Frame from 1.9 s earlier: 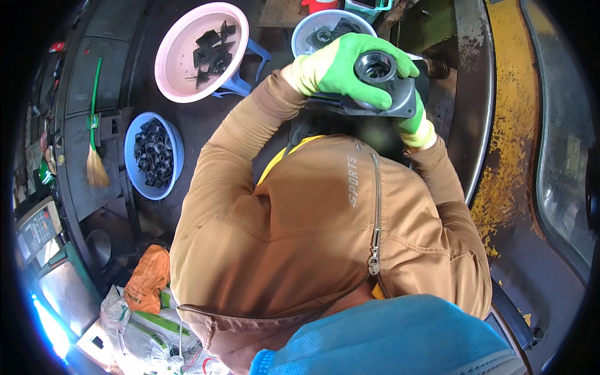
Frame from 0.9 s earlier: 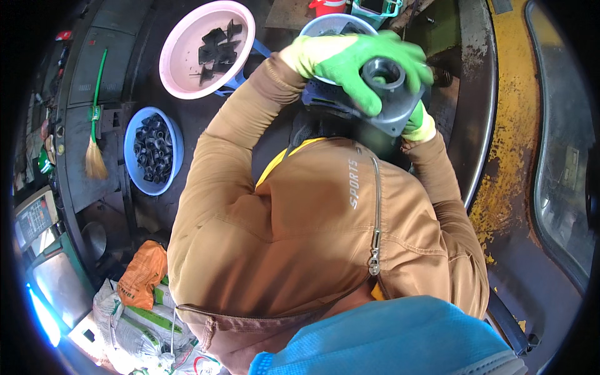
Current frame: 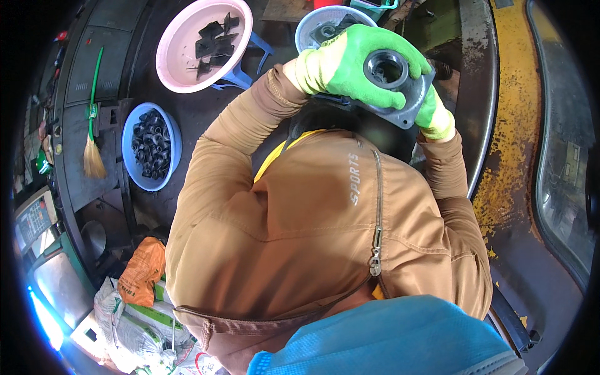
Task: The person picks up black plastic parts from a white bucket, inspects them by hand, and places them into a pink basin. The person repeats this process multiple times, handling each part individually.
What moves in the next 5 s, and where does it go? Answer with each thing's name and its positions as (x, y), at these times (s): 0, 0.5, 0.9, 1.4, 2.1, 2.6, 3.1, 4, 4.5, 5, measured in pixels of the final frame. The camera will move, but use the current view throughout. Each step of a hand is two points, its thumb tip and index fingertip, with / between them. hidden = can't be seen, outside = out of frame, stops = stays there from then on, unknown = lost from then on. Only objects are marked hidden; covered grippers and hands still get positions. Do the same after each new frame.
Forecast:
black plastic horn part: (394, 80) (384, 96) (396, 66) (390, 72) (391, 60) (391, 84) (397, 57) (388, 70) (395, 60) (395, 65)
left hand: (396, 102)/(414, 74) (381, 116)/(410, 98) (413, 88)/(411, 51) (401, 91)/(410, 61) (402, 79)/(410, 45) (398, 105)/(414, 74) (388, 88)/(414, 42) (398, 88)/(409, 58) (408, 78)/(412, 42) (404, 83)/(413, 50)
right hand: (382, 96)/(374, 56) (370, 100)/(364, 68) (371, 65)/(384, 40) (368, 89)/(367, 52) (385, 71)/(389, 43) (376, 98)/(371, 66) (364, 79)/(374, 40) (368, 90)/(367, 56) (372, 76)/(379, 48) (367, 89)/(371, 56)

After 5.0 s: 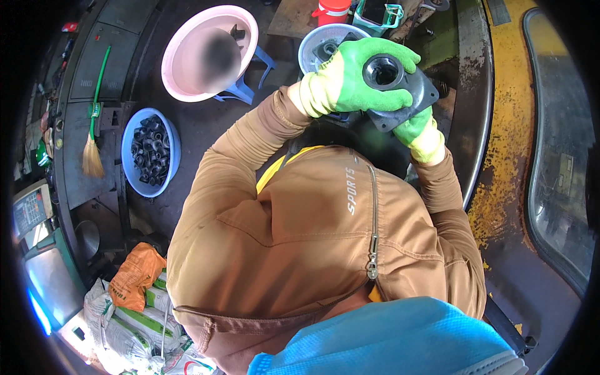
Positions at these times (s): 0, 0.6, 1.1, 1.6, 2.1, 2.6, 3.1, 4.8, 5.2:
black plastic horn part: (394, 84) (377, 67) (318, 26) (285, 40) (175, 150) hidden hidden hidden hidden
black plastic horn part: hidden hidden hidden hidden hidden hidden (343, 60) (372, 98) (363, 97)
small trimming knife: hidden (378, 98) (390, 89) (384, 95) (383, 95) (385, 71) (383, 66) hidden hidden
left hand: (402, 102)/(411, 71) (375, 92)/(393, 69) (351, 47)/(333, 14) (304, 47)/(295, 28) (168, 155)/(173, 150) (286, 64)/(289, 54) (353, 59)/(344, 55) (379, 112)/(386, 83) (351, 117)/(391, 97)
right hand: (366, 107)/(371, 75) (381, 94)/(358, 90) (405, 70)/(386, 65) (388, 77)/(379, 73) (385, 77)/(374, 78) (388, 59)/(384, 57) (395, 56)/(379, 47) (368, 102)/(362, 77) (358, 100)/(351, 73)

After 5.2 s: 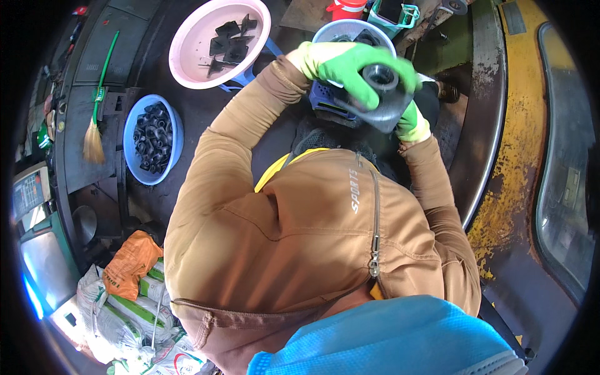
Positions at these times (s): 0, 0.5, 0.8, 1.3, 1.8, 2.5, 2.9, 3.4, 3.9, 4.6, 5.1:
black plastic horn part: (381, 92) (397, 79) (394, 85) (382, 104) (400, 72) (398, 94) (398, 87) (399, 90) (386, 135) (270, 13) (236, 97)
small trimming knife: hidden hidden hidden hidden hidden hidden hidden hidden hidden (376, 64) (387, 78)
left hand: (367, 111)/(409, 94) (403, 88)/(409, 59) (400, 100)/(422, 49) (372, 121)/(434, 86) (408, 82)/(404, 52) (401, 113)/(418, 87) (402, 113)/(424, 89) (400, 107)/(420, 77) (375, 157)/(410, 141) (297, 25)/(291, 11) (240, 98)/(239, 90)
right hand: (373, 95)/(367, 68) (372, 86)/(384, 62) (374, 98)/(380, 64) (368, 110)/(361, 77) (388, 76)/(400, 56) (376, 116)/(380, 74) (377, 102)/(384, 70) (381, 100)/(384, 67) (372, 122)/(361, 104) (375, 59)/(370, 59) (386, 59)/(377, 60)

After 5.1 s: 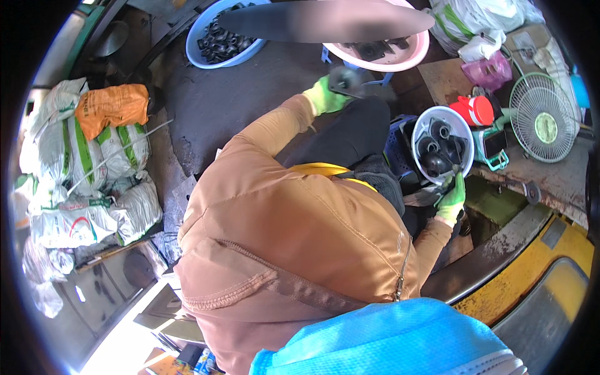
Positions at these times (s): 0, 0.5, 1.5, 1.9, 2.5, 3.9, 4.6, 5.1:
black plastic horn part: hidden hidden (457, 151) (461, 171) (469, 198) (465, 211) (469, 206) (473, 207)
small trimming knife: (447, 185) (451, 187) (455, 193) (457, 197) hidden hidden hidden hidden
left hand: (348, 87)/(353, 80) (309, 17)/(317, 14) (447, 145)/(448, 134) (458, 186)/(480, 166) (464, 218)/(485, 197) (460, 222)/(481, 217) (453, 214)/(480, 208) (468, 224)/(488, 202)
right hand: (460, 174)/(454, 167) (466, 179)/(461, 172) (463, 175)/(460, 171) (458, 190)/(457, 182) (448, 186)/(472, 180) (444, 201)/(464, 187) (456, 197)/(462, 176) (455, 195)/(476, 190)

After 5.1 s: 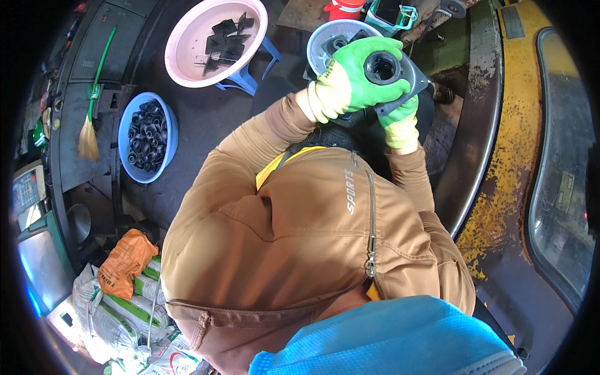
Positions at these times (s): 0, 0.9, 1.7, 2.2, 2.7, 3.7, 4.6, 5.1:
black plastic horn part: (390, 76) (382, 89) (373, 131) (399, 72) (391, 95) (260, 20) (334, 44) (348, 49)
small trimming knife: hidden hidden hidden hidden hidden (373, 62) (370, 70) (368, 98)
left hand: (404, 94)/(400, 57) (383, 110)/(403, 91) (361, 150)/(394, 139) (406, 92)/(408, 54) (390, 115)/(413, 89) (269, 29)/(275, 17) (332, 69)/(314, 10) (358, 67)/(352, 26)
right hand: (374, 84)/(387, 59) (375, 99)/(368, 72) (367, 127)/(362, 99) (388, 77)/(401, 51) (373, 111)/(372, 73) (364, 65)/(373, 60) (365, 53)/(357, 49) (372, 74)/(357, 73)

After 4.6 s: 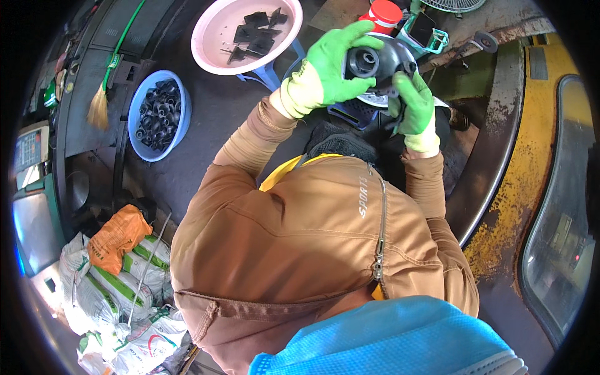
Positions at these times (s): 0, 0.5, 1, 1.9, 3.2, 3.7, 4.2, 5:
black plastic horn part: (375, 60) (389, 69) (405, 102) (413, 99) (329, 26) (233, 119) hidden hidden
small trimming knife: (403, 92) (395, 117) hidden hidden (412, 84) (419, 96) (418, 97) (411, 82)
left hand: (368, 84)/(363, 24) (394, 88)/(397, 48) (418, 124)/(421, 86) (423, 120)/(431, 86) (361, 27)/(358, 12) (237, 119)/(227, 114) (214, 55)/(218, 46) (368, 79)/(365, 60)
right hand: (402, 74)/(394, 69) (402, 95)/(388, 91) (384, 100)/(406, 77) (389, 99)/(415, 77) (414, 68)/(409, 67) (427, 78)/(417, 77) (425, 81)/(421, 79) (408, 78)/(405, 75)

